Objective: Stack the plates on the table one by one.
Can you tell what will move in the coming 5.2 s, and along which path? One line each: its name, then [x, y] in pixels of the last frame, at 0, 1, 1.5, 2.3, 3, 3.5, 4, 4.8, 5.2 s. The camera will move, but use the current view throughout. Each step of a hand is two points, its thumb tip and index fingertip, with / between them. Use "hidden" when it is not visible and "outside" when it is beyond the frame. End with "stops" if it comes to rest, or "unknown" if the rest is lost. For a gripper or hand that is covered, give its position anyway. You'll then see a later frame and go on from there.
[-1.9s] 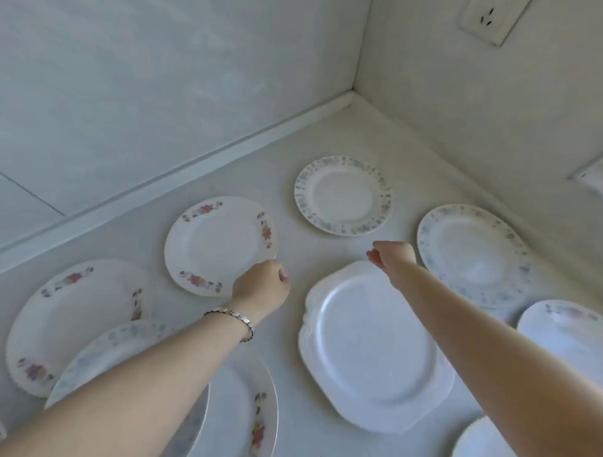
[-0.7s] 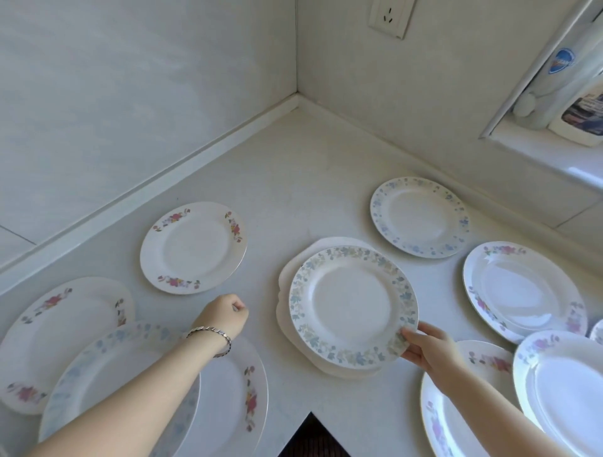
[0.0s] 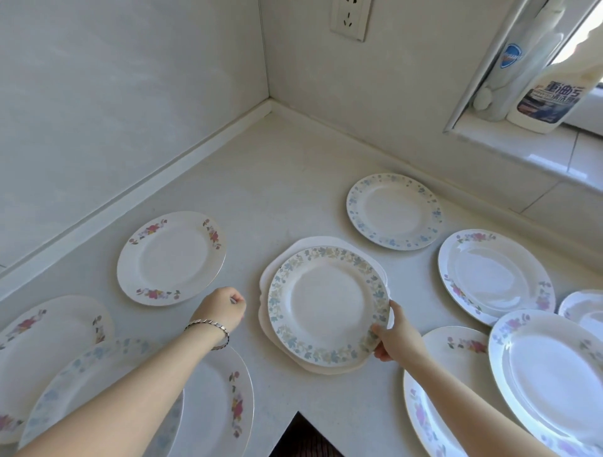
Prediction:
plate with blue floral rim: [395, 211] [394, 209] [365, 263] [330, 308] [327, 297] [328, 300] [328, 300] hidden hidden
white plate with pink flowers: [171, 258] [171, 258] [171, 258] [171, 258] [171, 258] [171, 258] [167, 252] [334, 304] [323, 302]
left hand: [235, 304]/[245, 308] [239, 285]/[248, 290] [219, 311]/[228, 315] [211, 336]/[220, 342] [203, 338]/[212, 342] [205, 308]/[212, 308] [164, 285]/[162, 279] [291, 320]/[292, 319] [280, 324]/[276, 332]
right hand: [376, 324]/[387, 297] [397, 232]/[401, 238] [403, 294]/[402, 286] [362, 341]/[368, 359] [356, 342]/[358, 352] [359, 348]/[366, 366] [345, 294]/[343, 306] [444, 317]/[437, 328] [435, 320]/[430, 328]

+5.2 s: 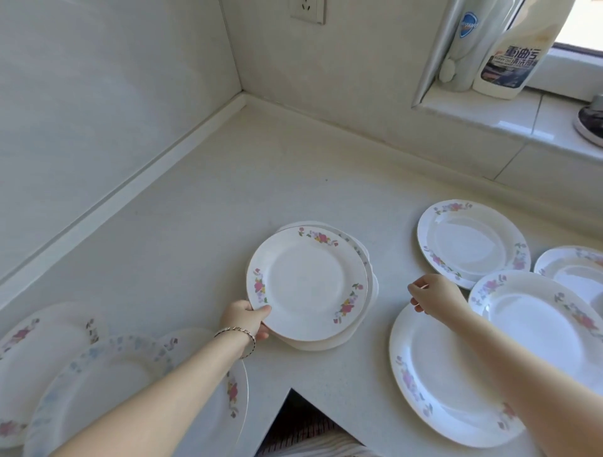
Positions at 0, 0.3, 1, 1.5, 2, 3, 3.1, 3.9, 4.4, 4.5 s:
plate with blue floral rim: [99, 402] [99, 402] [99, 402] [115, 418] [111, 418] [311, 285] stops
white plate with pink flowers: [195, 393] [195, 393] [195, 393] [195, 393] [195, 393] [195, 393] [195, 393] [195, 393] [185, 417] [183, 418]
left hand: [267, 308]/[263, 316] [270, 302]/[261, 313] [133, 349]/[139, 352] [33, 419]/[35, 438] [24, 411]/[40, 438] [253, 281]/[258, 298] [261, 285]/[255, 301] [256, 289]/[239, 302] [148, 354]/[145, 377] [144, 350]/[139, 375]
right hand: [415, 288]/[410, 296] [400, 288]/[397, 295] [275, 280]/[276, 288] [242, 317]/[243, 326] [279, 301]/[279, 308] [420, 310]/[417, 320] [417, 310]/[413, 318] [385, 299]/[383, 306] [326, 298]/[324, 305] [328, 300]/[326, 307]

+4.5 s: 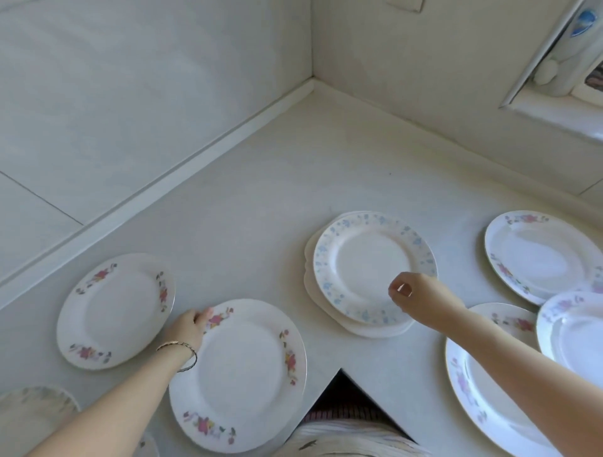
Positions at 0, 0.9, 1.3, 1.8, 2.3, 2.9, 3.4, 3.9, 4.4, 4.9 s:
white plate with pink flowers: [238, 375] [356, 262] [362, 264] [360, 266] [343, 263] [343, 263] [343, 263] hidden hidden hidden
white plate with pink flowers: [579, 344] [579, 344] [579, 344] [579, 344] [598, 365] [588, 337] [395, 273] [376, 273] [362, 264] [362, 264]
left hand: [208, 307]/[203, 328] [295, 258]/[308, 264] [317, 260]/[318, 278] [334, 268]/[315, 274] [427, 259]/[417, 270] [358, 262]/[355, 269] [285, 273]/[286, 280] [276, 275]/[279, 280] [303, 272]/[302, 279] [311, 274]/[311, 282]
right hand: [393, 289]/[390, 295] [479, 333]/[475, 340] [490, 339]/[484, 344] [475, 344]/[470, 348] outside outside [456, 299]/[461, 290] [428, 299]/[434, 301] [478, 319]/[489, 317] [533, 364]/[579, 386]

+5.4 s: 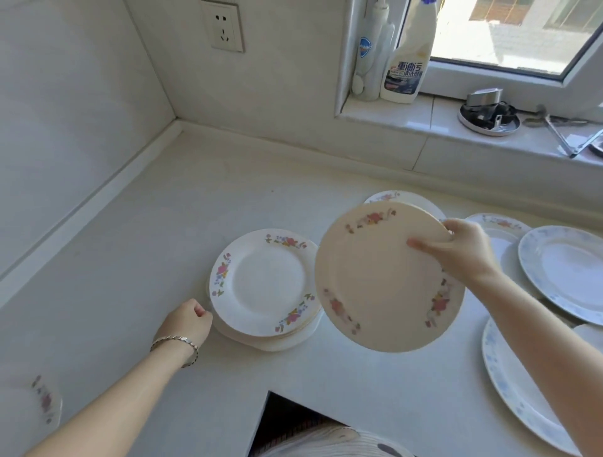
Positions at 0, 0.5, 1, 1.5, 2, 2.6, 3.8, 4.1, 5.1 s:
white plate with pink flowers: [389, 276] [288, 285] [274, 284] [271, 281] [271, 282] [271, 282] hidden hidden hidden
white plate with pink flowers: [407, 207] [407, 207] [407, 207] [407, 207] [407, 207] [404, 225] [272, 281] [272, 280] [289, 272]
white plate with pink flowers: [17, 415] [17, 415] [17, 415] [17, 415] [17, 415] [17, 415] [17, 415] [17, 415] outside
left hand: [202, 313]/[203, 320] [174, 331]/[175, 339] [173, 336]/[174, 345] [177, 329]/[179, 338] [262, 257]/[264, 260] [259, 263]/[263, 268] [171, 340]/[173, 346] [171, 342]/[173, 348] outside
right hand: [408, 239]/[422, 240] [321, 264]/[328, 269] [311, 278]/[330, 275] [306, 276]/[326, 270] [420, 252]/[422, 261] [418, 252]/[421, 252] [312, 295]/[327, 273] [308, 287]/[326, 285] [138, 373]/[145, 365]

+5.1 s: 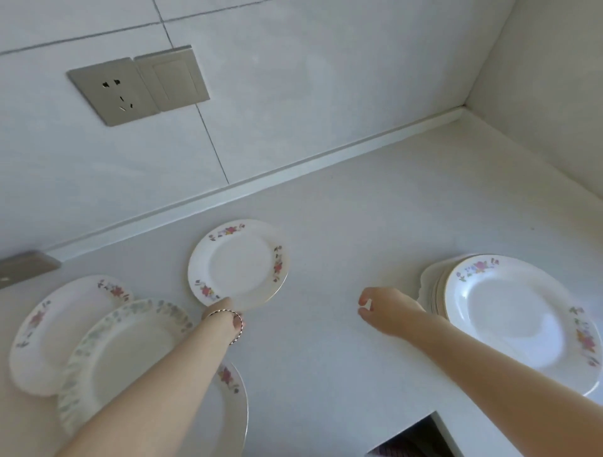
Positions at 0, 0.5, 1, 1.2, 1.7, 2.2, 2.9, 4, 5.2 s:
white plate with pink flowers: [238, 265] [254, 259] [471, 292] [522, 314] [513, 327] [512, 324] [513, 312] [513, 312] hidden
plate with blue-green floral rim: [127, 367] [127, 367] [127, 367] [127, 367] [127, 367] [127, 367] [127, 367] [158, 357] [527, 322]
left hand: [233, 302]/[239, 305] [244, 291]/[240, 289] [412, 307]/[420, 297] [468, 326]/[472, 315] [464, 333]/[460, 335] [469, 317]/[451, 338] [211, 344]/[218, 355] [67, 364]/[99, 370] [458, 277]/[456, 300]
right hand: [359, 304]/[358, 300] [388, 306]/[384, 305] [596, 348]/[578, 345] outside outside outside [330, 320]/[325, 318] [316, 324]/[313, 330] outside

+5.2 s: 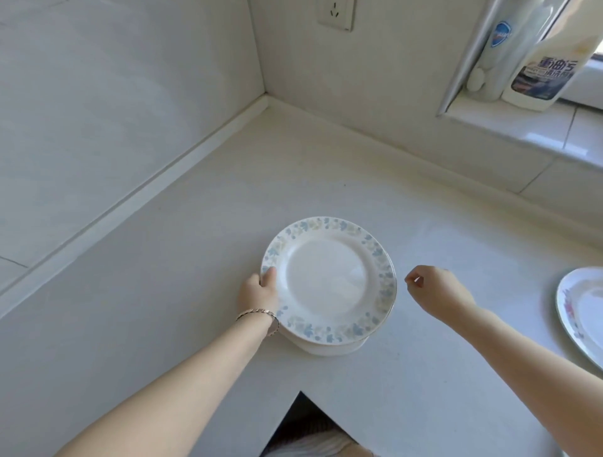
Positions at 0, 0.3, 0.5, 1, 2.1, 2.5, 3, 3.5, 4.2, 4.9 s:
white plate with pink flowers: outside outside outside outside outside [165, 360] [318, 284] [331, 282] [329, 280] [253, 307]
left hand: [269, 267]/[266, 291] [280, 274]/[262, 294] [281, 274]/[263, 288] [170, 337]/[164, 357] outside [81, 343]/[98, 368] [250, 249]/[253, 278] [283, 266]/[262, 280] [288, 284]/[266, 272] outside
right hand: [416, 278]/[407, 282] [411, 274]/[403, 277] [410, 273]/[401, 274] [270, 315]/[266, 317] [164, 392]/[168, 393] [283, 295]/[278, 297] [403, 265]/[393, 266] [412, 263]/[402, 259] [399, 252]/[386, 248] [81, 413]/[90, 411]

